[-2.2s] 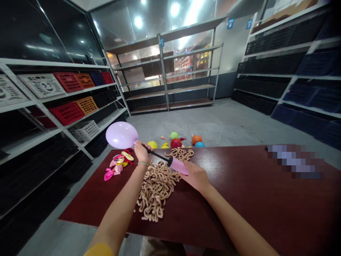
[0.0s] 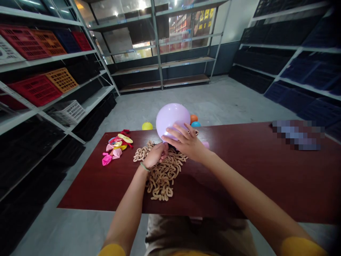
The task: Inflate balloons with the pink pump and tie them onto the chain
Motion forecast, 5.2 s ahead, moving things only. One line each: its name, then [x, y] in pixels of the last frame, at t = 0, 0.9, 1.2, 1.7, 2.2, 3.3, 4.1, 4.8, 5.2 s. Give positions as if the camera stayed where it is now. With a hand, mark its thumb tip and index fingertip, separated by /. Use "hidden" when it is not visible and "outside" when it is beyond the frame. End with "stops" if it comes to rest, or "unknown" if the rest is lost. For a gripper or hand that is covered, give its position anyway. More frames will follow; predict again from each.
lavender balloon: [173, 122] [178, 126] [182, 125] [184, 123] [183, 124] [176, 120] [162, 127] [155, 122] [147, 121]
left hand: [169, 143]/[165, 150] [168, 141]/[165, 150] [166, 139]/[165, 148] [167, 140]/[166, 141] [167, 139]/[166, 139] [161, 138]/[157, 140] [156, 139]/[154, 141] [152, 140]/[152, 140] [151, 140]/[152, 141]
right hand: [176, 143]/[164, 138] [171, 141]/[167, 139] [173, 139]/[165, 139] [174, 136]/[170, 136] [174, 136]/[168, 137] [175, 140]/[163, 138] [166, 132]/[163, 133] [151, 131]/[151, 135] [151, 134]/[150, 137]

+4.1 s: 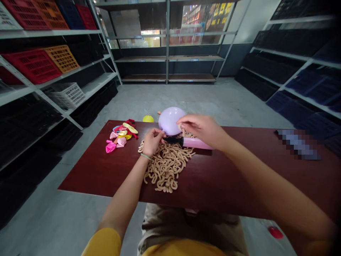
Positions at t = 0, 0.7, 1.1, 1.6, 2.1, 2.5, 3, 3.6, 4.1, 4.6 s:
lavender balloon: [173, 121] [166, 115] [158, 113] [164, 119] [165, 118] [169, 119] [171, 117] [166, 124] [165, 125] [161, 119]
beige C-shaped chain link: [183, 129] hidden hidden [161, 136] [163, 133] [164, 130] [166, 126] stops
left hand: [165, 132]/[162, 134] [160, 133]/[160, 133] [160, 133]/[160, 133] [159, 130]/[157, 132] [158, 129]/[156, 131] [161, 130]/[158, 132] [161, 132]/[162, 131] [160, 133]/[162, 133] [160, 128]/[161, 132] [165, 132]/[165, 129]
right hand: [183, 125]/[178, 126] [162, 123]/[160, 127] [161, 126]/[160, 129] [165, 132]/[165, 134] [165, 134]/[166, 136] [170, 132]/[169, 136] [169, 124]/[161, 123] [166, 120]/[164, 120] [165, 122]/[162, 121] [167, 123]/[163, 123]

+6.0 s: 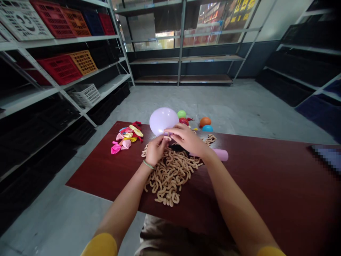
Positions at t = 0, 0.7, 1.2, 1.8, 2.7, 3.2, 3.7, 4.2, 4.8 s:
lavender balloon: [164, 122] [162, 122] [162, 122] [161, 121] [160, 118] [165, 117] [165, 118] [168, 117] [216, 85]
beige C-shaped chain link: [167, 138] [164, 136] [166, 140] [164, 141] [164, 142] [162, 140] [160, 139] [157, 137] [192, 96]
left hand: [168, 138]/[170, 141] [165, 135]/[165, 136] [167, 138]/[167, 138] [166, 142]/[164, 139] [164, 141]/[162, 137] [161, 138]/[160, 136] [160, 137]/[160, 136] [157, 135]/[157, 134] [203, 125]/[191, 104]
right hand: [173, 134]/[164, 132] [169, 137]/[168, 141] [169, 136]/[166, 136] [167, 140]/[168, 141] [168, 138]/[165, 139] [173, 136]/[172, 138] [169, 137]/[170, 138] [169, 136]/[169, 139] [214, 151]/[209, 146]

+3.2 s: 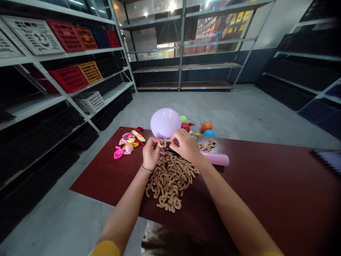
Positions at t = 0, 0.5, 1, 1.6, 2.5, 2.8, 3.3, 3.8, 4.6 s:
lavender balloon: [166, 123] [166, 124] [169, 123] [213, 93] hidden hidden hidden hidden hidden
pink hand pump with black nozzle: [210, 158] [210, 158] [210, 158] [203, 158] [196, 156] [184, 161] [181, 164] [199, 153] [192, 156]
light pink balloon: [128, 149] [128, 149] [128, 149] [128, 149] [128, 149] [128, 149] [131, 147] [165, 131] [157, 134]
beige C-shaped chain link: [163, 144] [161, 143] [158, 142] [191, 104] hidden hidden hidden hidden hidden
left hand: [162, 143]/[161, 141] [162, 142]/[161, 141] [159, 140]/[159, 139] [202, 130]/[190, 110] [148, 143]/[148, 138] [131, 151]/[122, 147] [132, 150]/[133, 147] [165, 131]/[165, 131] [157, 136]/[159, 132]
right hand: [174, 141]/[173, 142] [170, 142]/[171, 143] [170, 141]/[170, 144] [215, 155]/[210, 150] [202, 162]/[198, 149] [190, 167]/[188, 154] [187, 169]/[184, 158] [202, 160]/[204, 147] [197, 163]/[195, 150]

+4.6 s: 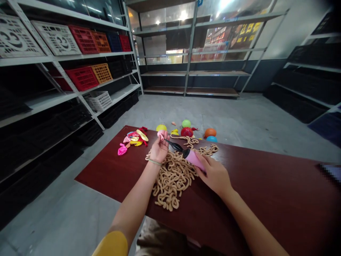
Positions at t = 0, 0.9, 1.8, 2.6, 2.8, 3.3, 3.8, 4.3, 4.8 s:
pink hand pump with black nozzle: [193, 158] [193, 157] [191, 156] [194, 158] [201, 157] [206, 158] [204, 159] [199, 159] [195, 161]
light pink balloon: [161, 134] [162, 134] [162, 138] [161, 137] [171, 131] [177, 130] [164, 103] [158, 106] [162, 123]
left hand: [160, 136]/[163, 132] [169, 136]/[164, 134] [167, 136]/[171, 136] [173, 133]/[173, 133] [180, 131]/[182, 129] [187, 129]/[189, 130] [178, 111]/[180, 121] [169, 116]/[170, 119] [173, 132]/[174, 138]
right hand: [198, 165]/[196, 152] [198, 165]/[197, 152] [196, 166]/[195, 152] [192, 166]/[195, 152] [197, 164]/[200, 152] [198, 164]/[203, 151] [196, 165]/[201, 155] [194, 166]/[199, 155] [194, 168]/[198, 158]

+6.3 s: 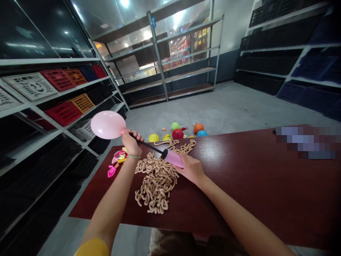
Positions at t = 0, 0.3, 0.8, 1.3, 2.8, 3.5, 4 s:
light pink balloon: [108, 125] [133, 129] [101, 127] [104, 138] [99, 133] [101, 126] [130, 129]
left hand: [129, 129]/[131, 133] [149, 136]/[154, 140] [128, 128]/[132, 132] [129, 137]/[130, 140] [127, 133]/[130, 136] [129, 133]/[131, 136] [151, 143]/[155, 145]

